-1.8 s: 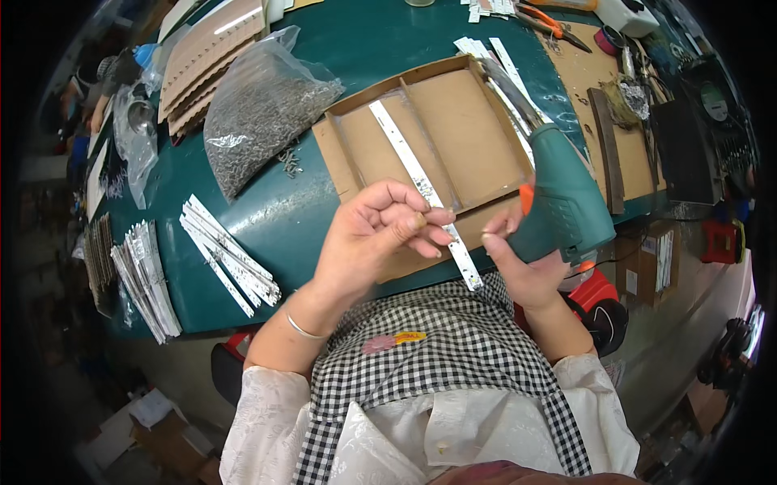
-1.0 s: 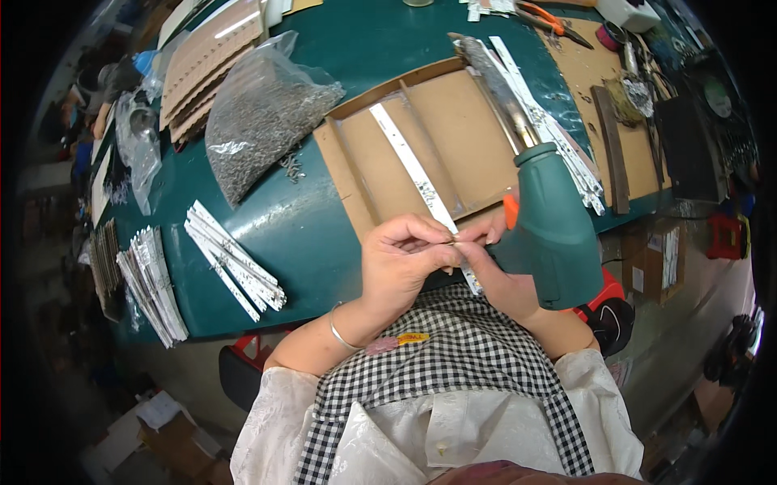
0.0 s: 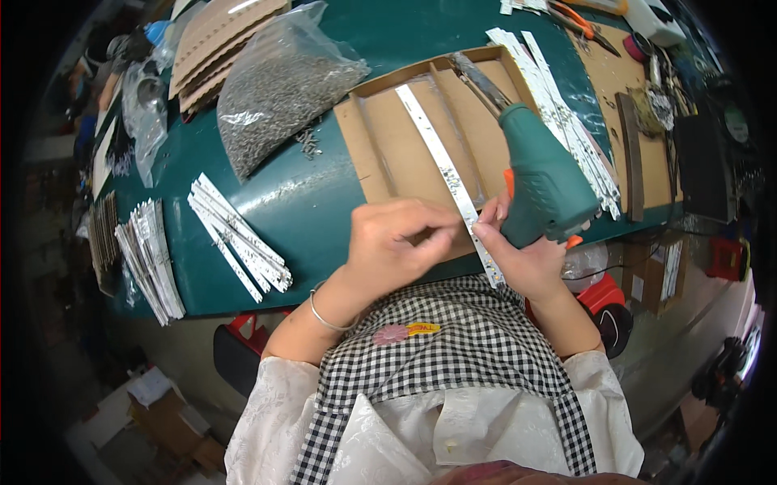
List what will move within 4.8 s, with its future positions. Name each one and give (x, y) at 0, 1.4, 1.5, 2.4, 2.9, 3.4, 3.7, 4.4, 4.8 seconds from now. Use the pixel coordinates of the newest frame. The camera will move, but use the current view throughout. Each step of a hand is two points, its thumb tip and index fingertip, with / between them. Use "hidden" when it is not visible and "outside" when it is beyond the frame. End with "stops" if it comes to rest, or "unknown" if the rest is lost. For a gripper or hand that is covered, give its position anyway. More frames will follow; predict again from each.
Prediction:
green soldering gun: (543, 167) (572, 190) (578, 206) (573, 205) (602, 202) (678, 224) (693, 228) (627, 139) (635, 137)
white LED circuit strip: (453, 179) (451, 181) (451, 181) (451, 181) (451, 181) (451, 181) (451, 182) (292, 210) (227, 228)
small metal spring: (461, 222) (438, 173) (439, 174) (439, 170) (441, 170) (434, 173) hidden hidden hidden
left hand: (447, 227)/(452, 219) (428, 178)/(429, 174) (428, 178)/(429, 175) (427, 175)/(429, 174) (428, 176)/(430, 175) (419, 181)/(422, 167) (463, 261)/(487, 242) (343, 285)/(353, 261) (255, 273)/(267, 255)
right hand: (476, 224)/(492, 211) (536, 246)/(545, 199) (551, 263)/(558, 211) (548, 262)/(553, 219) (572, 265)/(571, 215) (631, 281)/(642, 214) (623, 236)/(668, 211) (592, 175)/(617, 160) (591, 176)/(619, 154)

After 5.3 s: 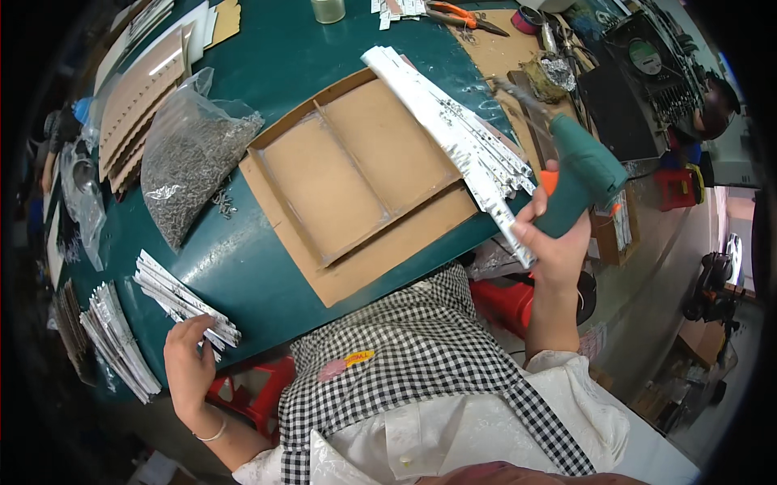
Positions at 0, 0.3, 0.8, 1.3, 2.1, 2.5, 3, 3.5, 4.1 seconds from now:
green soldering gun: (584, 158) (506, 182) (469, 192) (454, 165) (451, 172) (453, 175) (439, 161) (430, 160) (431, 158)
white LED circuit strip: (455, 152) (376, 210) (368, 197) stops
small metal spring: hidden hidden hidden (329, 222) (390, 244) (393, 242) (357, 208) (353, 195) (354, 195)
left hand: (205, 345)/(210, 323) (214, 271)/(210, 259) (238, 206)/(235, 198) (326, 229)/(319, 219) (388, 247)/(374, 212) (387, 248)/(379, 237) (347, 213)/(347, 207) (344, 197)/(345, 189) (343, 198)/(346, 191)
right hand: (512, 229)/(547, 168) (443, 261)/(465, 195) (422, 252)/(440, 215) (413, 230)/(424, 194) (400, 245)/(409, 205) (396, 241)/(402, 217) (397, 220)/(403, 201) (401, 217)/(403, 195) (404, 218)/(405, 195)

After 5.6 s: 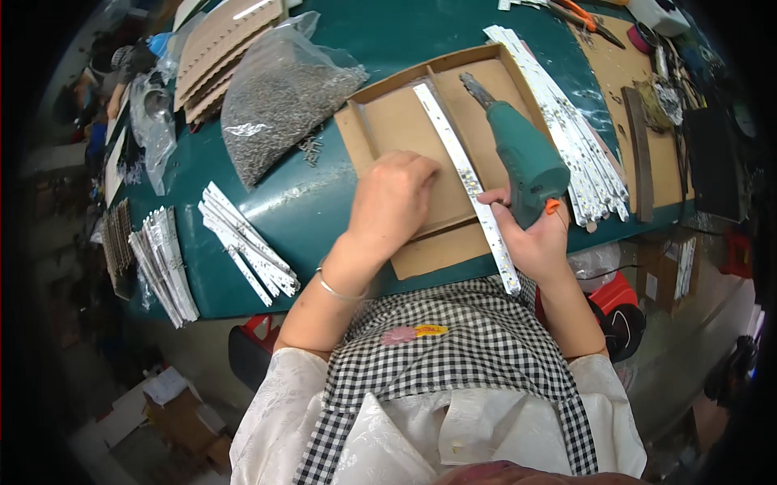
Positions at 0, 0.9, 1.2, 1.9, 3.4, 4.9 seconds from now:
green soldering gun: (527, 155) (571, 145) (580, 135) (519, 160) (537, 143) (522, 141)
small metal spring: hidden hidden hidden (454, 211) (452, 171) (459, 172)
left hand: (428, 178)/(433, 171) (444, 185)/(456, 166) (463, 175)/(465, 166) (450, 207)/(445, 204) (442, 174)/(442, 168) (449, 175)/(449, 168)
right hand: (495, 204)/(503, 186) (500, 214)/(529, 154) (508, 208)/(541, 147) (481, 217)/(506, 171) (493, 200)/(495, 194) (485, 205)/(496, 175)

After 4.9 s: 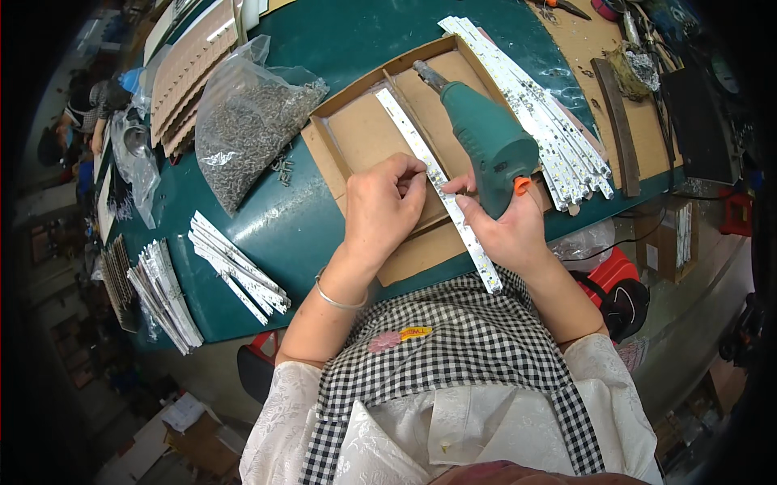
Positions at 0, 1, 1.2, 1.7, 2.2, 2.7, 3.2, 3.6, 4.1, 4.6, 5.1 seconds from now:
green soldering gun: (488, 131) (575, 195) (571, 209) (568, 206) (571, 210) (580, 216) (670, 208) (680, 168) (616, 124) (664, 129) (596, 179)
white LED circuit strip: (441, 183) (441, 186) (441, 186) (441, 186) (441, 186) (441, 186) (441, 186) (441, 186) (442, 191) (282, 246) (222, 287)
white LED circuit strip: hidden hidden hidden hidden hidden hidden hidden hidden hidden (577, 84) (439, 170)
small metal spring: (429, 172) (426, 181) (427, 180) (427, 181) (429, 183) (431, 184) (431, 189) (430, 185) (426, 187) hidden hidden
left hand: (418, 176)/(418, 169) (414, 183)/(418, 175) (416, 183)/(418, 176) (416, 186)/(418, 177) (418, 187)/(420, 180) (421, 187)/(422, 181) (422, 188)/(422, 183) (419, 187)/(418, 181) (464, 255)/(482, 239) (361, 322)/(360, 304) (249, 296)/(248, 288)
right hand: (458, 202)/(465, 170) (538, 255)/(545, 198) (545, 270)/(549, 216) (543, 269)/(547, 224) (545, 273)/(549, 228) (555, 279)/(560, 226) (608, 260)/(633, 197) (631, 186)/(660, 170) (594, 158)/(625, 127) (625, 154)/(643, 130) (529, 234)/(561, 190)

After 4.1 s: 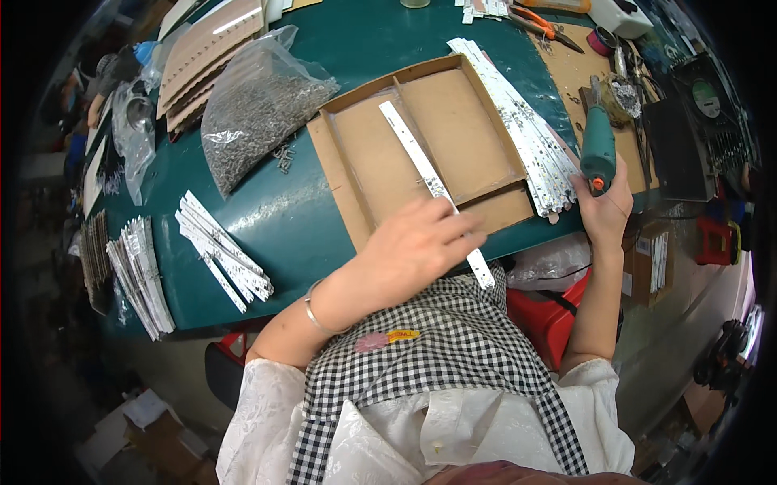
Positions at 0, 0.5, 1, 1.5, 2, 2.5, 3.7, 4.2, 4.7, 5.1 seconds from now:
green soldering gun: (597, 145) (642, 152) (576, 187) (539, 201) (569, 200) (560, 182) (553, 176) (548, 177) (552, 171) (532, 160)
white LED circuit strip: (436, 188) (285, 216) (204, 268) hidden hidden hidden hidden hidden hidden hidden
white LED circuit strip: hidden (564, 108) (432, 172) (423, 178) stops
small metal spring: hidden hidden hidden hidden hidden hidden hidden hidden (339, 179) (416, 206)
left hand: (451, 250)/(469, 235) (350, 302)/(352, 282) (229, 282)/(231, 273) (229, 248)/(227, 237) (301, 149)/(298, 144) (295, 151)/(294, 147) (292, 165)/(284, 163) (300, 174)/(304, 167) (328, 182)/(332, 174) (410, 211)/(404, 197)
right hand: (574, 175)/(606, 148) (604, 175)/(623, 153) (512, 237)/(543, 198) (481, 244)/(509, 202) (516, 234)/(542, 193) (512, 223)/(533, 181) (505, 223)/(526, 177) (495, 224)/(516, 180) (497, 222)/(518, 171) (466, 215)/(481, 172)

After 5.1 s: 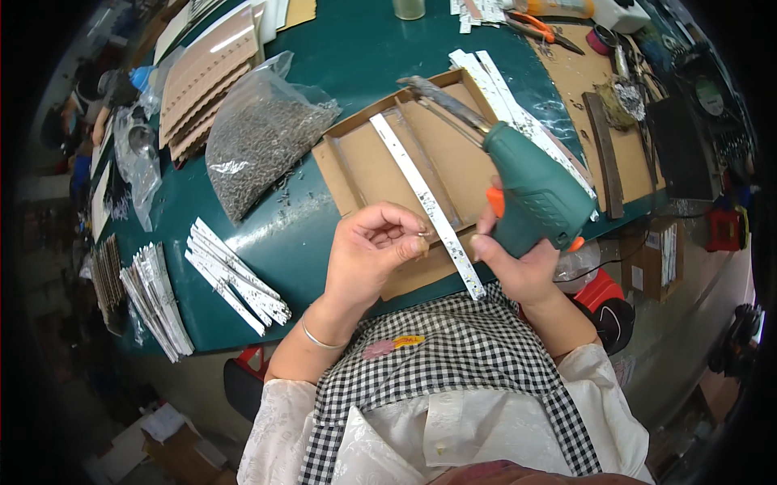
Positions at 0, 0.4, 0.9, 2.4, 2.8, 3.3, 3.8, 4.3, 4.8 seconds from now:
green soldering gun: (539, 182) (506, 200) (496, 185) (488, 189) (481, 193) (481, 194) (491, 189) (494, 187) (556, 225)
small metal spring: (426, 235) (442, 237) (446, 239) (419, 196) stops
left hand: (421, 242)/(413, 225) (433, 245)/(431, 234) (438, 250)/(435, 235) (407, 201)/(412, 193) (409, 202)/(414, 194) (408, 199)/(417, 194) (411, 201)/(416, 195) stops
right hand: (475, 240)/(488, 196) (444, 250)/(448, 219) (451, 237)/(456, 220) (459, 234)/(463, 203) (457, 240)/(461, 204) (457, 239)/(462, 204) (460, 237)/(461, 203) (461, 235)/(466, 204) (526, 279)/(533, 231)

